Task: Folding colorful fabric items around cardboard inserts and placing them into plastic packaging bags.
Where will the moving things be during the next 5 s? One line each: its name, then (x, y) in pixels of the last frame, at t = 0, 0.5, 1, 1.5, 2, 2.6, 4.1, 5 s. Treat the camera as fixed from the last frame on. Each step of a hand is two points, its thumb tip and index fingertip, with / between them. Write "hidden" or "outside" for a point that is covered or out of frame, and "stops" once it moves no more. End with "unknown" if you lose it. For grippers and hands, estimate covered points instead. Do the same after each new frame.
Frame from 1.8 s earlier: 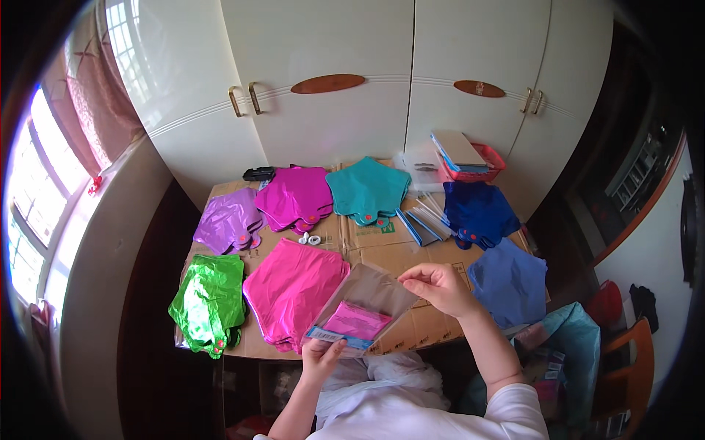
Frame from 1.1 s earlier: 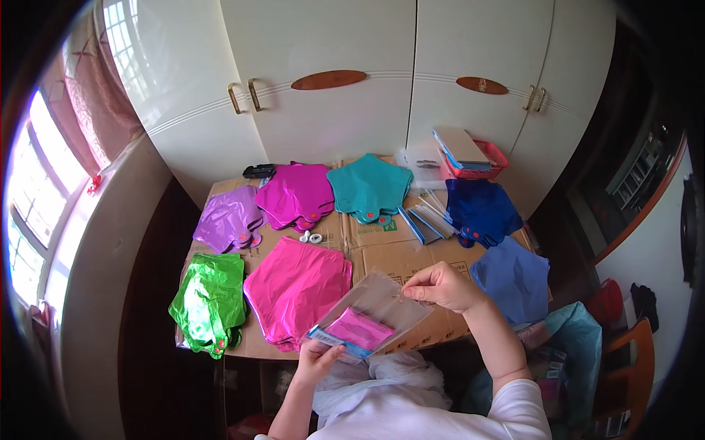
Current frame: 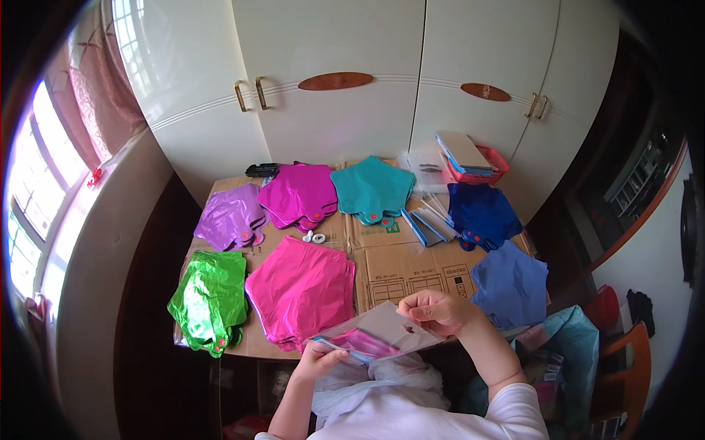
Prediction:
clear plastic package with cardboard insert and folded pink foil: (372, 334) (369, 315) (392, 306) (396, 304) (401, 303) (395, 293) (389, 279) (385, 268)
left hand: (344, 352)/(347, 351) (345, 342)/(345, 335) (365, 338)/(364, 326) (394, 344)/(394, 324) (388, 317)/(390, 304) (390, 257)/(385, 258) (379, 310)/(379, 301) (453, 250)/(450, 249)
right hand: (411, 309)/(406, 319) (402, 300)/(397, 290) (421, 277)/(420, 277) (413, 275)/(412, 270) (419, 276)/(422, 273) (416, 258)/(418, 256) (387, 297)/(384, 282) (386, 301)/(385, 288)

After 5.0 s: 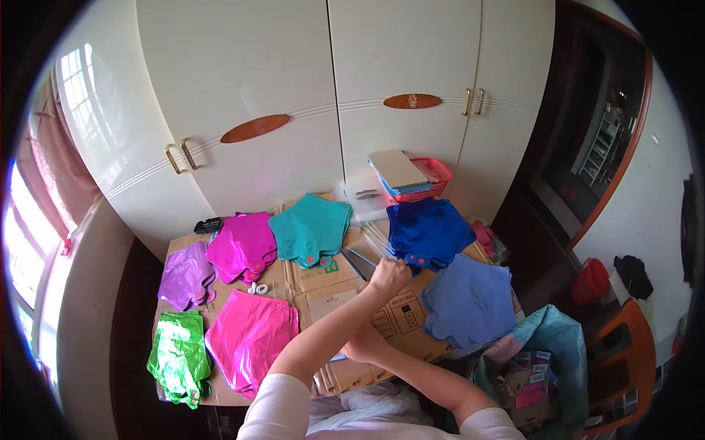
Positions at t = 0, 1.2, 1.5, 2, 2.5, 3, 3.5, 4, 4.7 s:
clear plastic package with cardboard insert and folded pink foil: (331, 308) (341, 323) stops
thin clear straw: hidden hidden hidden hidden (325, 387) (322, 360) (317, 332) (316, 330) hidden
left hand: (402, 275)/(398, 275) (375, 248)/(376, 249) (374, 249)/(373, 249) (313, 366)/(310, 360) (327, 397)/(327, 387) (332, 377)/(327, 367) (325, 360)/(319, 358) (320, 359)/(315, 358) (360, 372)/(359, 364)
right hand: (337, 339)/(334, 327) (334, 337)/(329, 323) (332, 339)/(332, 331) (345, 359)/(337, 337) (348, 354)/(339, 335) (344, 350)/(336, 336) (346, 349)/(335, 337) (345, 349)/(336, 337) (350, 347)/(335, 337)

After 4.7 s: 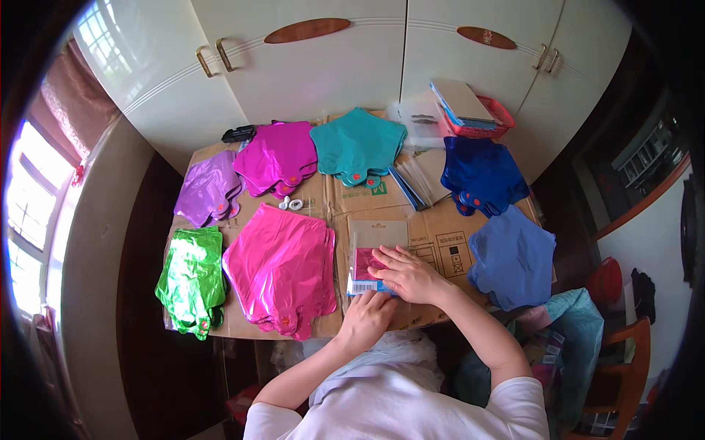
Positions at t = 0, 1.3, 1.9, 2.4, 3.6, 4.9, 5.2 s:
clear plastic package with cardboard insert and folded pink foil: (377, 256) (372, 271) (374, 279) (375, 278) (460, 267) hidden hidden
left hand: (392, 313)/(393, 304) (347, 341)/(357, 325) (354, 325)/(351, 321) (357, 312)/(344, 307) (317, 296)/(345, 299) (282, 367)/(278, 371) (256, 345)/(260, 344)
right hand: (386, 283)/(371, 270) (398, 301)/(394, 298) (395, 326)/(396, 310) (389, 313)/(394, 292) (456, 306)/(443, 303) (271, 312)/(270, 309) (264, 304)/(272, 298)

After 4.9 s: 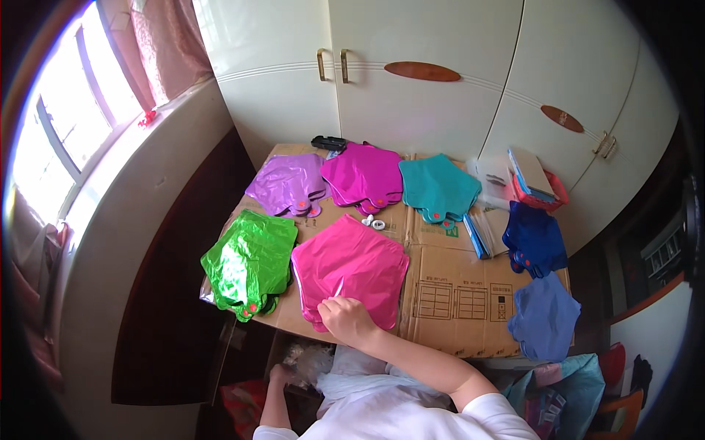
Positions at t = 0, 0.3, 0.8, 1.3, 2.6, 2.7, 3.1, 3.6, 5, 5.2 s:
pink star foil balloon: (350, 269) (351, 272) (357, 269) (457, 275) (445, 291) stops
light blue star foil balloon: (545, 317) (545, 317) (545, 317) (545, 317) (547, 317) (548, 316) (566, 318) (582, 252) (444, 181) (443, 181)
dark blue star foil balloon: (535, 238) (535, 238) (535, 238) (535, 238) (535, 238) (535, 238) (535, 238) (535, 238) (409, 175) (405, 176)
left hand: (295, 372)/(288, 374) (300, 342)/(302, 342) (332, 308)/(318, 275) (339, 293)/(326, 263) (498, 319)/(514, 296) (506, 321)/(523, 297) (498, 332)/(519, 308) (498, 339)/(520, 308) (396, 239)/(389, 219) (399, 235)/(391, 219)
right hand: (327, 314)/(326, 311) (325, 305)/(333, 301) (397, 253)/(394, 254) (418, 339)/(424, 332) (524, 306)/(525, 310) (526, 303)/(527, 308) (591, 332)/(587, 331) (555, 246)/(556, 246) (419, 206)/(424, 207) (417, 210)/(424, 209)

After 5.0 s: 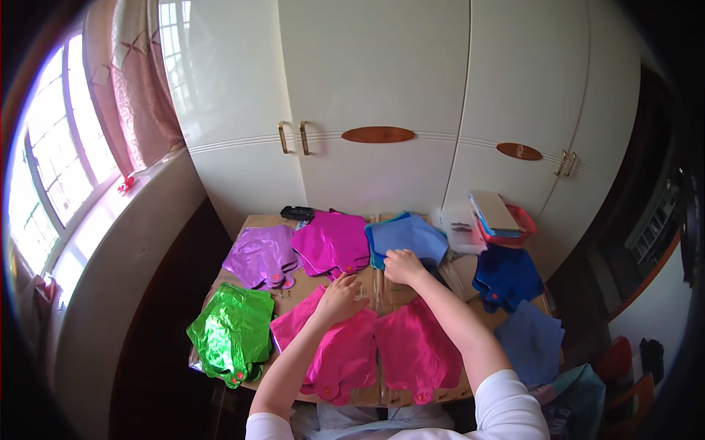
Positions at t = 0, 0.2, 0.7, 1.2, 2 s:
light blue star foil balloon: (409, 238) (407, 237) (405, 234) (411, 221) (335, 233)
dark blue star foil balloon: (373, 238) (370, 239) (372, 243) (405, 208) (300, 242)
teal star foil balloon: (380, 258) (380, 258) (390, 265) (407, 230) (335, 210)
left hand: (367, 301)/(359, 283) (370, 297)/(361, 282) (378, 282)/(372, 262) (397, 287)/(393, 265) (316, 293)/(309, 281)
right hand: (387, 265)/(392, 266) (386, 269)/(392, 268) (385, 262)/(388, 259) (418, 229)/(422, 233) (327, 271)/(329, 267)

